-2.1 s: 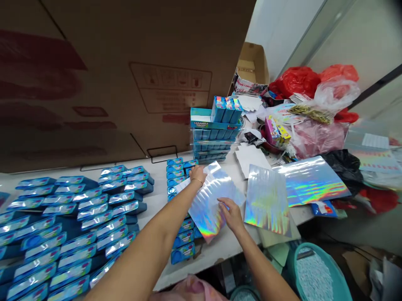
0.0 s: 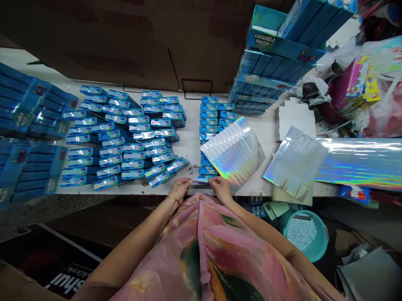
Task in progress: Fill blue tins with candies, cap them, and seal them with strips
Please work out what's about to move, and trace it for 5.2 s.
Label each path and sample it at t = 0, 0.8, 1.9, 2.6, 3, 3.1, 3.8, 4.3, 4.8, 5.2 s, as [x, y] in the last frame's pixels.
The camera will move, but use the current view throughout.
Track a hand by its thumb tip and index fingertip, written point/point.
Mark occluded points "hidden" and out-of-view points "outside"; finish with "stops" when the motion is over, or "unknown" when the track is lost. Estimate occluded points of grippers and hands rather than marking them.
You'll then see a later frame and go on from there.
holographic sticker sheet: [234, 152] [234, 152] [236, 161] [247, 142] [247, 142] [247, 142] [247, 142] [247, 142] [246, 142] [244, 160]
holographic sealing strip: hidden hidden hidden [240, 148] [208, 168] [208, 171] [204, 169] [207, 170] hidden hidden
left hand: [196, 180]/[193, 182] [195, 170]/[194, 168] [233, 129]/[236, 128] [230, 124]/[231, 123] [202, 161]/[204, 158] [197, 162]/[201, 161] [198, 168]/[194, 163] [201, 159]/[205, 155] [249, 121]/[251, 118] [261, 132]/[264, 126]
right hand: [209, 178]/[210, 183] [214, 186]/[208, 177] [245, 126]/[239, 121] [252, 148]/[250, 149] [219, 171]/[219, 171] [216, 174]/[216, 173] [211, 169]/[210, 168] [216, 178]/[210, 171] [251, 154]/[242, 146] [268, 127]/[259, 118]

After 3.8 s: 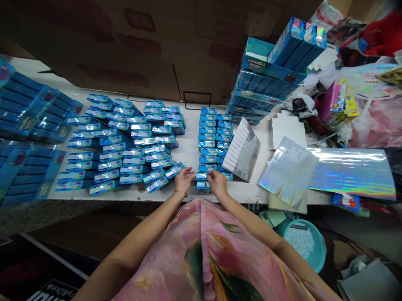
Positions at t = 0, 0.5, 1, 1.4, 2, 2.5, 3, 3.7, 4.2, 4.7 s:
holographic sticker sheet: [242, 150] [242, 150] [242, 150] [239, 167] [248, 158] [244, 153] [244, 153] [244, 153] [248, 152] [249, 162]
holographic sealing strip: hidden hidden hidden hidden [269, 151] [211, 163] [202, 167] [204, 167] hidden hidden
left hand: [196, 174]/[192, 168] [199, 165]/[202, 161] [244, 130]/[246, 128] [254, 140]/[258, 135] [247, 128]/[244, 124] [206, 163]/[203, 157] [197, 165]/[194, 161] [196, 171]/[201, 169] [234, 155]/[235, 148] [238, 152]/[241, 149]
right hand: [208, 175]/[207, 174] [213, 184]/[207, 176] [246, 160]/[238, 153] [260, 136]/[253, 128] [280, 154]/[274, 154] [219, 164]/[218, 165] [210, 168]/[208, 168] [211, 176]/[207, 167] [260, 151]/[258, 146] [261, 143]/[262, 132]

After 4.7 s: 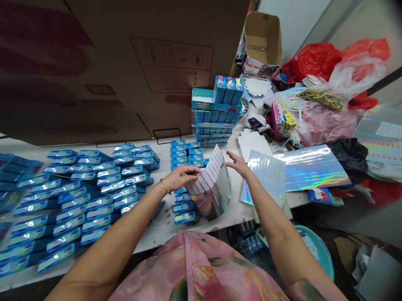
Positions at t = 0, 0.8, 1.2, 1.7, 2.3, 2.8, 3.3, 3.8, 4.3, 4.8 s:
holographic sticker sheet: [210, 186] [207, 180] [208, 189] [213, 197] [211, 197] [212, 184] [216, 182] [216, 182] [216, 183] [216, 186]
left hand: [200, 178]/[204, 175] [181, 179]/[173, 162] [178, 183]/[177, 171] [183, 186]/[187, 185] [182, 171]/[181, 174] [199, 174]/[196, 177] [197, 173]/[194, 176] [198, 173]/[197, 175] stops
right hand: [225, 163]/[226, 152] [233, 171]/[239, 156] [237, 175]/[238, 163] [204, 192]/[201, 181] [242, 171]/[242, 175] [213, 166]/[210, 162] [203, 179]/[198, 177] [202, 177]/[196, 172] stops

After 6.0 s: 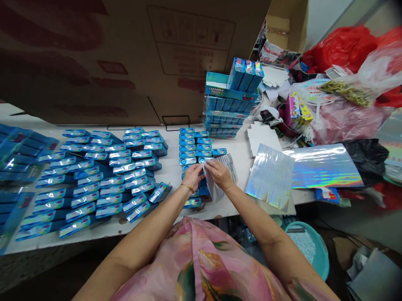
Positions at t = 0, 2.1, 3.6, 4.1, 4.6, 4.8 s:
holographic sealing strip: hidden hidden hidden hidden [214, 162] [199, 165]
right hand: [208, 169]/[202, 166] [193, 175]/[193, 170] [219, 160]/[215, 156] [217, 163]/[213, 157] [217, 164]/[215, 164] [205, 163]/[204, 164]

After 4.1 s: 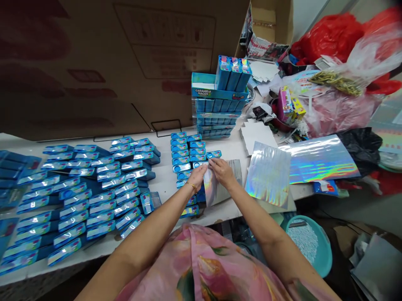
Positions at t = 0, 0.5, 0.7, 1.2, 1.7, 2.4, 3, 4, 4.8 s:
holographic sealing strip: hidden [207, 169] [192, 173] [178, 178] [182, 176] hidden hidden hidden hidden
holographic sealing strip: hidden hidden hidden hidden hidden hidden [209, 174] [176, 169] hidden
left hand: [209, 164]/[212, 166] [196, 161]/[199, 162] [183, 172]/[186, 169] [173, 178]/[170, 174] [175, 179]/[175, 174] [215, 163]/[213, 163] [202, 161]/[200, 159] [171, 167]/[169, 164] [211, 167]/[209, 163]
right hand: [211, 168]/[207, 162] [211, 170]/[209, 170] [198, 171]/[198, 171] [185, 176]/[184, 177] [189, 175]/[188, 171] [218, 163]/[213, 157] [213, 173]/[210, 174] [182, 166]/[183, 167] [222, 163]/[215, 157]

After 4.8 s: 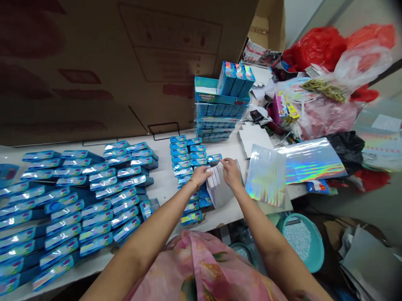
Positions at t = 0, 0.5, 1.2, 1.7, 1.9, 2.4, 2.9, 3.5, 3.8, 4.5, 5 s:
holographic sealing strip: hidden [217, 171] [179, 170] [175, 167] [176, 167] hidden hidden hidden hidden hidden hidden
holographic sealing strip: hidden hidden hidden hidden hidden hidden hidden hidden hidden [198, 167] [173, 161]
left hand: [214, 172]/[211, 167] [209, 168]/[209, 167] [176, 171]/[173, 167] [170, 167]/[167, 164] [171, 168]/[169, 164] [191, 164]/[192, 160] [210, 170]/[212, 167] [212, 170]/[211, 166] [211, 170]/[210, 168] [188, 167]/[191, 166] [167, 162]/[164, 158]
right hand: [224, 167]/[218, 161] [223, 176]/[220, 176] [187, 168]/[188, 170] [182, 163]/[182, 165] [184, 164]/[185, 163] [200, 169]/[194, 164] [222, 168]/[216, 162] [221, 169]/[217, 163] [223, 174]/[217, 170] [204, 165]/[205, 167] [181, 157]/[181, 158]

